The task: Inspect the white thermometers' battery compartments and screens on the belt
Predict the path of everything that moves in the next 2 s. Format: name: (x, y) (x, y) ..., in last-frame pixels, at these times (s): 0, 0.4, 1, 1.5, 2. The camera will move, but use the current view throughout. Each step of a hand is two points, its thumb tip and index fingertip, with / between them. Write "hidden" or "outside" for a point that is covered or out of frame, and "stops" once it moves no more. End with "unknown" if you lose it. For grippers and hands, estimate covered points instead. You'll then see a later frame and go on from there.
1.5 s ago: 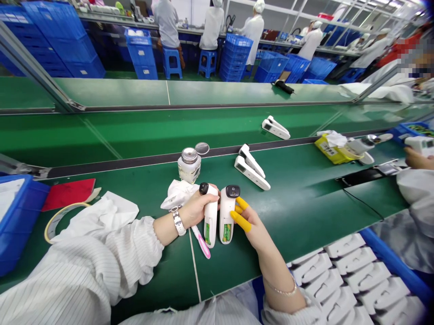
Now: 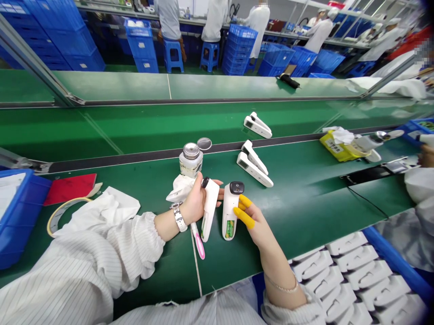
white infrared thermometer: (210, 209) (216, 211) (217, 211) (216, 211) (216, 216)
left hand: (201, 171)/(223, 184) (218, 182)/(223, 179) (228, 197)/(225, 186) (227, 196)/(225, 186) (217, 189)/(224, 180)

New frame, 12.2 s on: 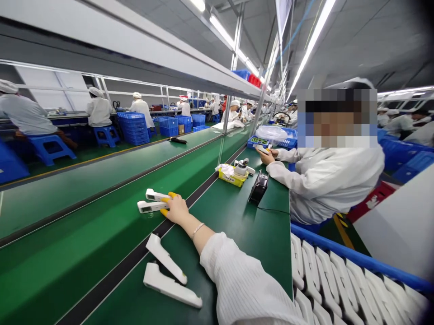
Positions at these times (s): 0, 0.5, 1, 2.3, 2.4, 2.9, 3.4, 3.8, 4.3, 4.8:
pair of white thermometers: (155, 201) (161, 213) (189, 245) stops
right hand: (161, 211)/(162, 200) (167, 224)/(170, 218) (206, 270)/(205, 248) outside outside outside outside outside outside outside

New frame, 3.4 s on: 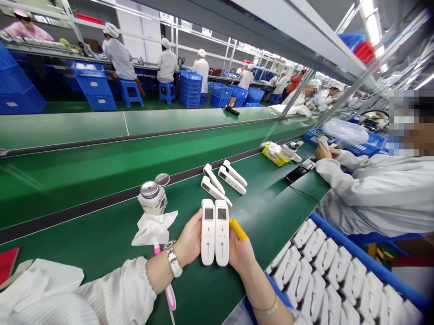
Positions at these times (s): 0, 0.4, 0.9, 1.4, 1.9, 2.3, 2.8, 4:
white infrared thermometer: (207, 232) (207, 231) (207, 231) (207, 231) (207, 229) (208, 227) (211, 228) (217, 238)
white infrared thermometer: (222, 232) (221, 232) (221, 232) (221, 231) (221, 230) (219, 227) (221, 229) (228, 241)
left hand: (205, 208)/(220, 211) (204, 208)/(219, 210) (204, 209)/(218, 211) (204, 209)/(219, 211) (203, 209)/(218, 209) (209, 214)/(213, 210) (218, 223)/(217, 214) (228, 239)/(226, 226)
right hand: (233, 219)/(224, 218) (233, 218)/(220, 215) (235, 217)/(219, 213) (236, 217)/(219, 212) (236, 218)/(221, 210) (230, 223)/(225, 211) (223, 227)/(225, 212) (236, 221)/(231, 215)

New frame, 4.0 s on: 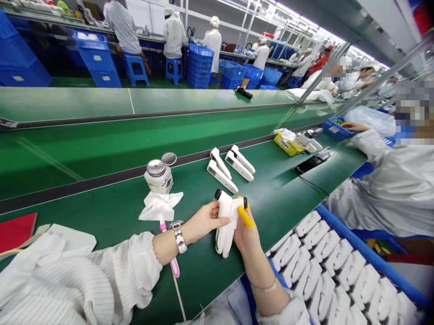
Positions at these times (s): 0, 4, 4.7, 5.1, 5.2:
white infrared thermometer: (222, 219) hidden (217, 206) (222, 202) (221, 205)
white infrared thermometer: (233, 224) hidden (225, 208) stops
small white wiping cloth: (160, 206) (180, 163) (231, 184) (231, 189) (231, 194)
right hand: (243, 206)/(238, 199) (184, 170)/(176, 164) (233, 190)/(226, 182) (229, 202)/(222, 196) (230, 204)/(224, 197)

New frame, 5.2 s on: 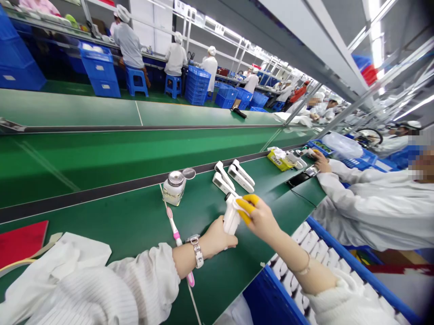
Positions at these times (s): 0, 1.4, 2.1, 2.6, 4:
white infrared thermometer: (229, 215) (237, 223) (233, 215) (231, 222) (227, 219)
white infrared thermometer: (236, 218) (244, 227) (242, 217) (244, 224) (240, 221)
small white wiping cloth: (239, 204) (256, 223) (259, 221) (260, 223) (259, 218)
left hand: (237, 242)/(233, 226) (238, 251)/(235, 234) (247, 242)/(239, 224) (239, 221)/(234, 218) (228, 208)/(233, 209)
right hand: (241, 213)/(234, 207) (255, 230)/(249, 221) (248, 220)/(243, 211) (251, 217)/(243, 211) (245, 218)/(242, 207)

